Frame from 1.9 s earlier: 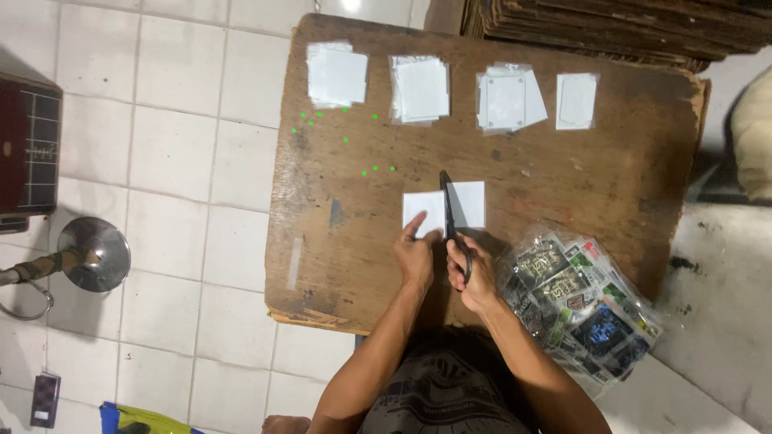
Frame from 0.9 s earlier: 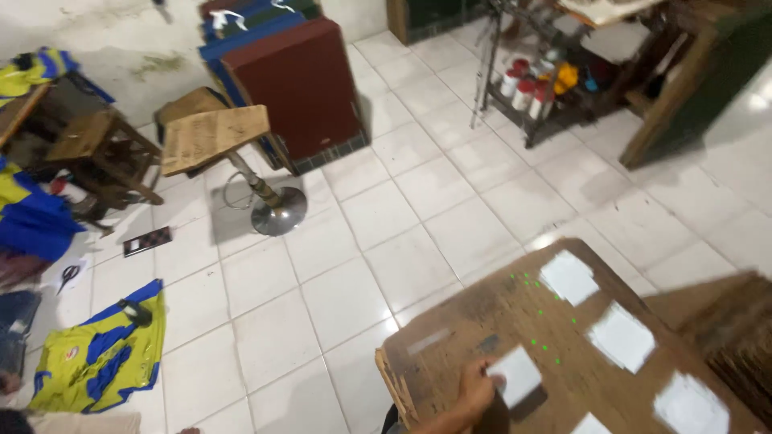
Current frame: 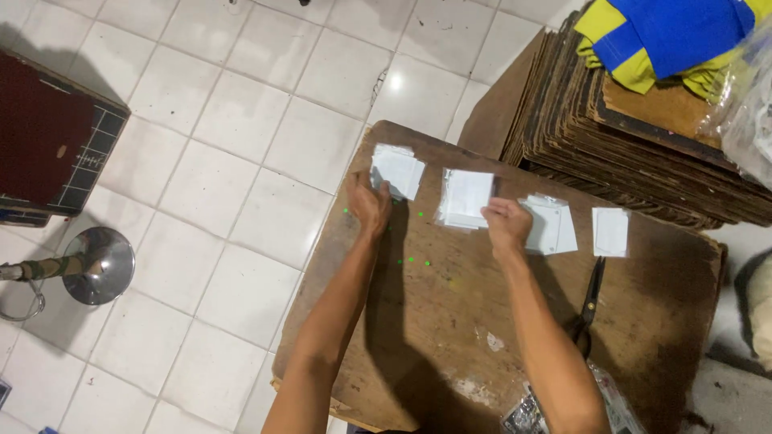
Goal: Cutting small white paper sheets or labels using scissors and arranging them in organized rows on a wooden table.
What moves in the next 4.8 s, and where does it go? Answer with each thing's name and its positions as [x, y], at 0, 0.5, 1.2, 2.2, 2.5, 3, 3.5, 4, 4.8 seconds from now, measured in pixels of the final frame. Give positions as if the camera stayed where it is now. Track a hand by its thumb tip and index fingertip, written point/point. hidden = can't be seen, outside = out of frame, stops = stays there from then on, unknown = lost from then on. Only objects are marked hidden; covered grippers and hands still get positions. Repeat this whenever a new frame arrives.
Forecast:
clear plastic bag of printed labels: [597, 407] outside outside outside outside outside outside [564, 425] outside
bunch of uncut label sheets: hidden hidden outside outside outside outside outside outside [483, 344]
left hand: [384, 184]/[373, 171] [513, 362]/[517, 357] [560, 410]/[537, 395] outside outside outside outside outside [470, 325]/[479, 318]
right hand: [482, 212]/[495, 200] [622, 433]/[645, 433] outside outside outside outside outside outside outside

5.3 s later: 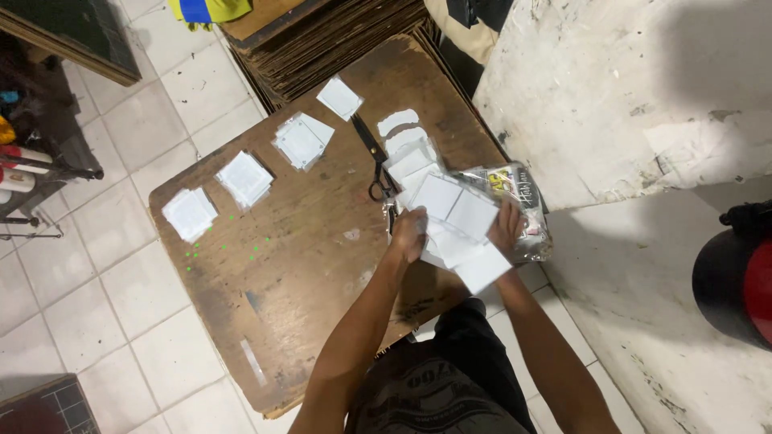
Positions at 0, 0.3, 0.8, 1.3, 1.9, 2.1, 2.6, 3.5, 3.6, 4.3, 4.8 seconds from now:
black scissors: [378, 158] [378, 158] [378, 158] [374, 156] [381, 155] [375, 163] [354, 285] [341, 273] stops
white label sheet: [461, 207] [473, 206] [486, 191] [325, 246] [321, 249] [322, 247] [315, 238] [311, 236] [314, 236] stops
strip of curved white labels: [404, 135] [420, 131] [429, 124] stops
left hand: [425, 209]/[424, 213] [438, 210]/[431, 209] [424, 229]/[413, 218] [332, 256]/[318, 249] [327, 258]/[313, 253] [326, 256]/[312, 254] [316, 251]/[309, 249] [313, 248]/[307, 247] [318, 249]/[309, 248] [327, 250]/[312, 250] [327, 251]/[312, 251]
right hand: [487, 223]/[493, 209] [522, 222]/[518, 220] [518, 209]/[523, 205] [371, 203]/[380, 195] [371, 167]/[378, 162] [374, 191]/[371, 178] [368, 291]/[372, 303] [351, 287]/[354, 291] [354, 286]/[357, 284] stops

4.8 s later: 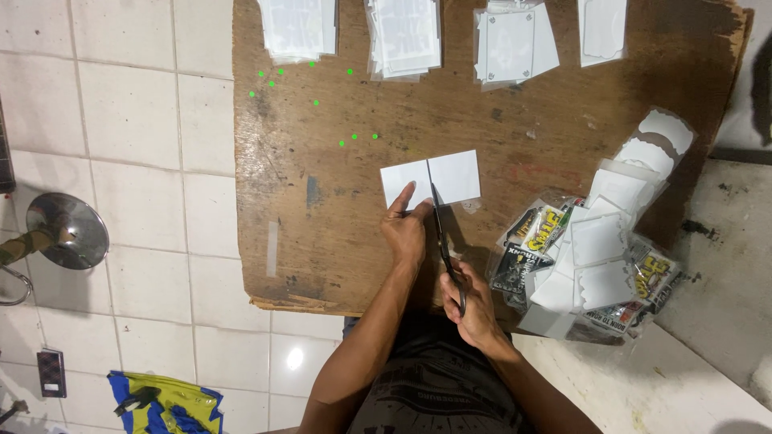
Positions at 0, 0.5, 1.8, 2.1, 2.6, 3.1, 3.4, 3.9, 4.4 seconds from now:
black scissors: [445, 251] [445, 245] [440, 227] [531, 185] [534, 175] stops
white label sheet: [429, 180] [429, 181] [407, 207] [356, 154] [297, 22] [291, 17] [291, 24] stops
white square label: hidden hidden [455, 186] [455, 186] [451, 191] [447, 172] [427, 78] [408, 46] [408, 46]
strip of curved white labels: [649, 149] [649, 149] [649, 149] [649, 149] [649, 149] [649, 149] [649, 149] [649, 149] [695, 169]
left hand: [431, 201]/[410, 184] [432, 205]/[411, 188] [427, 226]/[406, 204] [366, 175]/[338, 151] [305, 45]/[258, 21] [330, 46]/[257, 16] [326, 67]/[259, 53] [316, 161]/[270, 149] [394, 209]/[361, 183]
right hand: [443, 274]/[442, 264] [444, 268]/[442, 258] [443, 249]/[439, 241] [497, 213]/[525, 196] [444, 218]/[452, 189] [447, 180]/[448, 164] [435, 98]/[437, 79] [611, 106]/[636, 89] [703, 168]/[720, 161]

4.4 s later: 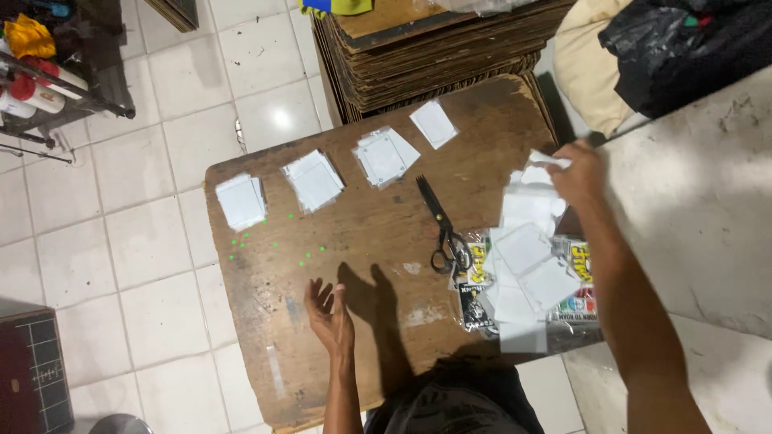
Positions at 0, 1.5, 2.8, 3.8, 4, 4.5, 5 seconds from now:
black scissors: [444, 228] [444, 228] [444, 228] [444, 228] [444, 228] [426, 225] [436, 266]
strip of curved white labels: [543, 171] [365, 277] [354, 295] [358, 304] [362, 304] [343, 285] [340, 284]
small stack of white labels: [434, 124] [434, 124] [434, 124] [452, 139] stops
left hand: [337, 289]/[311, 282] [356, 289]/[347, 290] [340, 319]/[299, 328] [348, 319]/[330, 313] [353, 321]/[340, 313] [356, 299]/[330, 297] [361, 293]/[345, 287]
right hand: [548, 168]/[553, 159] [499, 219]/[511, 201] [429, 241]/[431, 221] [439, 144]/[449, 130] [436, 153]/[456, 134] [431, 265]/[437, 232] [441, 297]/[441, 272]

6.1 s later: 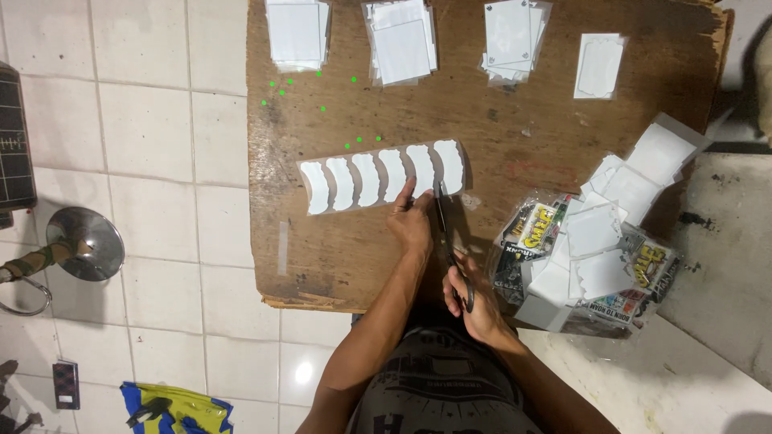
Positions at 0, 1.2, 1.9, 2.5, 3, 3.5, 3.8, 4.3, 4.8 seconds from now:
black scissors: [449, 247] [449, 236] [451, 213] [468, 178] [475, 240] [456, 248] [455, 247] [453, 243] [457, 238]
strip of curved white labels: [381, 176] [385, 184] [386, 190] [387, 195] [387, 183] [391, 186] stops
left hand: [431, 191]/[409, 178] [437, 199]/[417, 186] [439, 208]/[419, 193] [435, 211]/[422, 196] [436, 199]/[421, 185] [443, 200]/[423, 186] stops
right hand: [454, 269]/[448, 249] [448, 259]/[452, 243] [451, 234]/[453, 219] [444, 211]/[475, 178] [477, 276]/[481, 251] [460, 271]/[460, 256] [456, 270]/[461, 253] [454, 268]/[459, 250] [454, 266]/[461, 247]

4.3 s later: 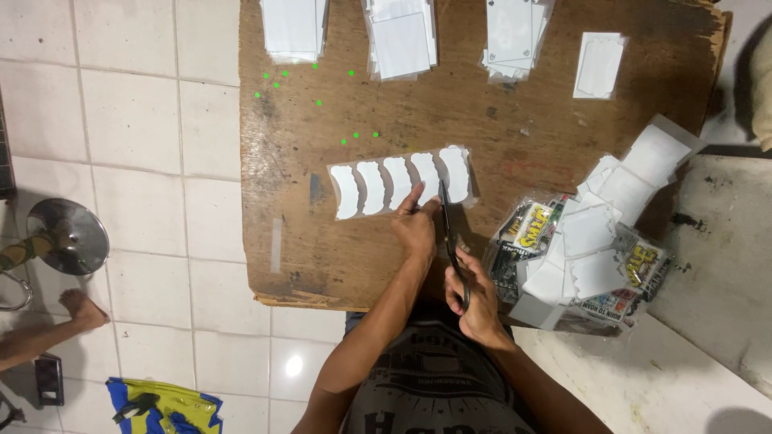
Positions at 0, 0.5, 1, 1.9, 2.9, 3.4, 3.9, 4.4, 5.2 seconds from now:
black scissors: [449, 244] [453, 238] [453, 220] [481, 225] [454, 242] [458, 230] [458, 215] [488, 182] [468, 276]
strip of curved white labels: [385, 184] [388, 188] [392, 193] [408, 181] [406, 179] [409, 185] [409, 188] [421, 190] [436, 185]
left hand: [439, 198]/[419, 182] [443, 202]/[423, 186] [445, 211]/[427, 194] [432, 195]/[415, 179] [446, 199]/[424, 180] [452, 203]/[431, 184] [451, 208]/[430, 187] [448, 206]/[435, 190] [445, 202]/[430, 185]
right hand: [450, 268]/[455, 250] [450, 266]/[457, 247] [453, 243]/[458, 226] [479, 257]/[487, 230] [450, 268]/[458, 250] [455, 256]/[463, 237] [457, 240]/[464, 223] [463, 213]/[491, 184] [474, 307]/[472, 280]

